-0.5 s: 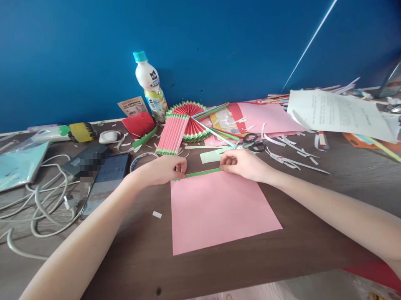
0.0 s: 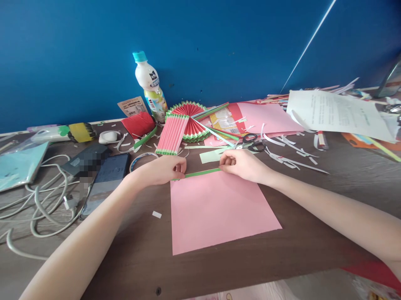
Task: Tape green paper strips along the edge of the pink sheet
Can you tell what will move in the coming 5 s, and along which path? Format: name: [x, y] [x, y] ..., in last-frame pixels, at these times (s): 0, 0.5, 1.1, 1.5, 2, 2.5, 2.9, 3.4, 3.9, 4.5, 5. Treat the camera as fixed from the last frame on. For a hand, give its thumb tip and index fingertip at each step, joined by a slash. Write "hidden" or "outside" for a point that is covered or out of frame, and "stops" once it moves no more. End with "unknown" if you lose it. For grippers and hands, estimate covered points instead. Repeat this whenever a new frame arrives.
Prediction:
dark green paper strip: [206, 172] [207, 171] [220, 169] [220, 169] [222, 168] stops
left hand: [182, 177]/[179, 176] [189, 174]/[205, 171] [206, 181]/[218, 167] [206, 182]/[218, 167] [207, 182]/[221, 167] [205, 182]/[222, 168] [207, 181]/[221, 170] [207, 182]/[221, 170] [208, 182]/[221, 169] [207, 182]/[220, 169] [216, 192]/[223, 169]
right hand: [222, 168]/[224, 169] [222, 168]/[224, 168] [222, 163]/[224, 165] [224, 163]/[226, 165] [225, 163]/[227, 164] [224, 164]/[231, 164] [228, 161]/[237, 161] [232, 162]/[239, 162] [231, 163]/[239, 162] [231, 165]/[241, 163] [230, 167]/[242, 162]

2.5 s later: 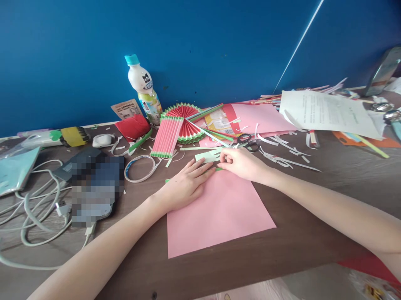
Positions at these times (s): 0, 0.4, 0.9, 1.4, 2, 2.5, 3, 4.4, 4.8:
pink paper sheet: [216, 210] [216, 210] [216, 210] [216, 210] [216, 210] [216, 211] [218, 202] stops
dark green paper strip: [217, 169] [218, 169] [218, 169] [219, 169] [219, 168] [220, 168] [209, 167] stops
left hand: [201, 184]/[217, 170] [202, 183]/[216, 171] [203, 183]/[216, 171] [203, 184]/[216, 171] [202, 184]/[216, 170] [211, 194]/[218, 170] [173, 154]/[186, 154] [181, 154]/[184, 156] [180, 152]/[180, 157]
right hand: [220, 165]/[226, 165] [223, 163]/[231, 162] [227, 163]/[234, 163] [226, 164]/[234, 163] [225, 167]/[236, 164] [225, 168]/[236, 163] [228, 159]/[234, 158] [226, 151]/[222, 153] [226, 150]/[222, 153]

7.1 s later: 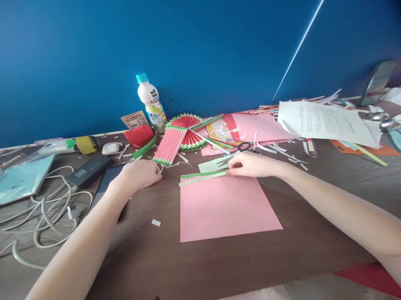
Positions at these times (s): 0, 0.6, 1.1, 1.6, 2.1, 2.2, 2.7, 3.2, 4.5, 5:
roll of white tape: [157, 170] [170, 182] [189, 174] [187, 171] [199, 175] [202, 173] [198, 181] [196, 181] [193, 178] [176, 167]
left hand: [158, 177]/[152, 180] [171, 185]/[163, 187] [189, 177]/[186, 181] [188, 172]/[185, 177] [202, 175]/[200, 181] [204, 175]/[203, 181] [203, 175]/[204, 166] [208, 171]/[201, 176] [201, 165]/[191, 178] [186, 157]/[179, 168]
right hand: [229, 173]/[239, 176] [227, 165]/[233, 169] [217, 175]/[206, 153] [228, 157]/[217, 145] [215, 163]/[212, 164] [215, 165]/[215, 166] [223, 157]/[222, 158] [227, 152]/[225, 155] [222, 177]/[225, 179] [224, 180]/[228, 181]

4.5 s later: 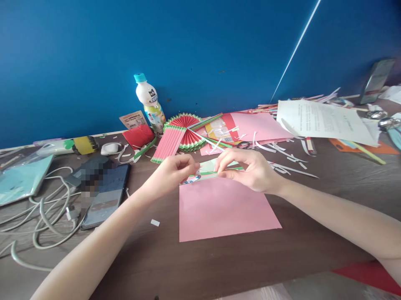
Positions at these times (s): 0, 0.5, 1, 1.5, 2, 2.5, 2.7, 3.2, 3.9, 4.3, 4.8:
pink paper sheet: [224, 204] [224, 204] [224, 204] [231, 207] [238, 204] [243, 201] stops
pale green paper strip: [209, 178] [209, 178] [205, 179] [200, 175] [208, 187] [211, 183] [205, 188] [204, 190] stops
roll of white tape: [190, 178] [174, 167] [169, 170] [165, 176] [156, 179] stops
piece of white tape: [217, 167] [218, 169] [211, 180] [212, 177] [214, 175] [215, 173] [208, 183] [205, 188] [204, 187] [204, 185] [204, 189]
left hand: [200, 165]/[190, 178] [184, 157]/[177, 168] [169, 177]/[173, 176] [170, 184]/[175, 160] [189, 186]/[191, 187] [201, 191]/[197, 193] [202, 186]/[200, 191] [201, 190]/[197, 195] [201, 188]/[198, 191] [197, 185]/[198, 186] [197, 193]/[196, 197]
right hand: [220, 177]/[223, 178] [222, 180]/[226, 180] [219, 181]/[216, 182] [216, 186]/[213, 175] [225, 198]/[215, 180] [219, 172]/[224, 166] [212, 179]/[216, 178] [207, 183]/[210, 185] stops

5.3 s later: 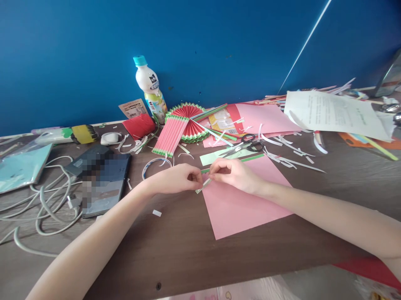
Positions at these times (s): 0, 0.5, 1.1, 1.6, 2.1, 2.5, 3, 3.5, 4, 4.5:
left hand: [199, 187]/[197, 190] [197, 188]/[197, 191] [199, 188]/[196, 190] [200, 188]/[194, 188] [200, 188]/[195, 188] [201, 189]/[195, 188] [202, 191]/[191, 184] [202, 190]/[191, 184] [202, 190]/[191, 184] [202, 190]/[203, 185]
right hand: [208, 178]/[213, 180] [210, 178]/[213, 181] [210, 179]/[214, 182] [210, 179]/[214, 181] [211, 179]/[215, 181] [210, 179]/[214, 182] [211, 179]/[216, 182] [213, 179]/[217, 182] [214, 180]/[217, 183] [218, 176]/[216, 175]

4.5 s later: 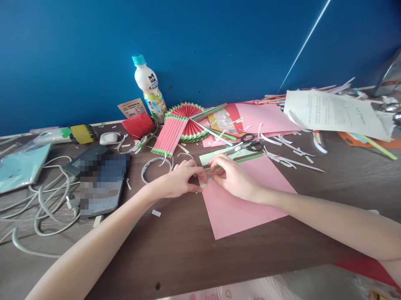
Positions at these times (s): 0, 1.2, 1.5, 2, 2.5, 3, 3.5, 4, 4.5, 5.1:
pale green paper strip: [208, 182] [212, 179] [218, 176] stops
roll of white tape: [157, 169] [177, 165] [194, 162] [193, 163] [184, 162] [185, 162] [186, 165] [180, 163] stops
left hand: [202, 190]/[203, 185] [181, 167]/[176, 173] [195, 170]/[191, 175] [199, 171]/[195, 177] [184, 172]/[185, 178] [195, 164]/[195, 163] [194, 158]/[199, 155] [189, 152]/[192, 153] [189, 151]/[192, 152] [187, 150]/[189, 150]
right hand: [217, 176]/[215, 175] [214, 169]/[208, 170] [215, 159]/[212, 158] [213, 159]/[215, 160] [210, 169]/[215, 169] [217, 155]/[223, 157] [222, 148]/[226, 151] [250, 142]/[240, 142] [256, 144]/[244, 142] [258, 147]/[242, 144]

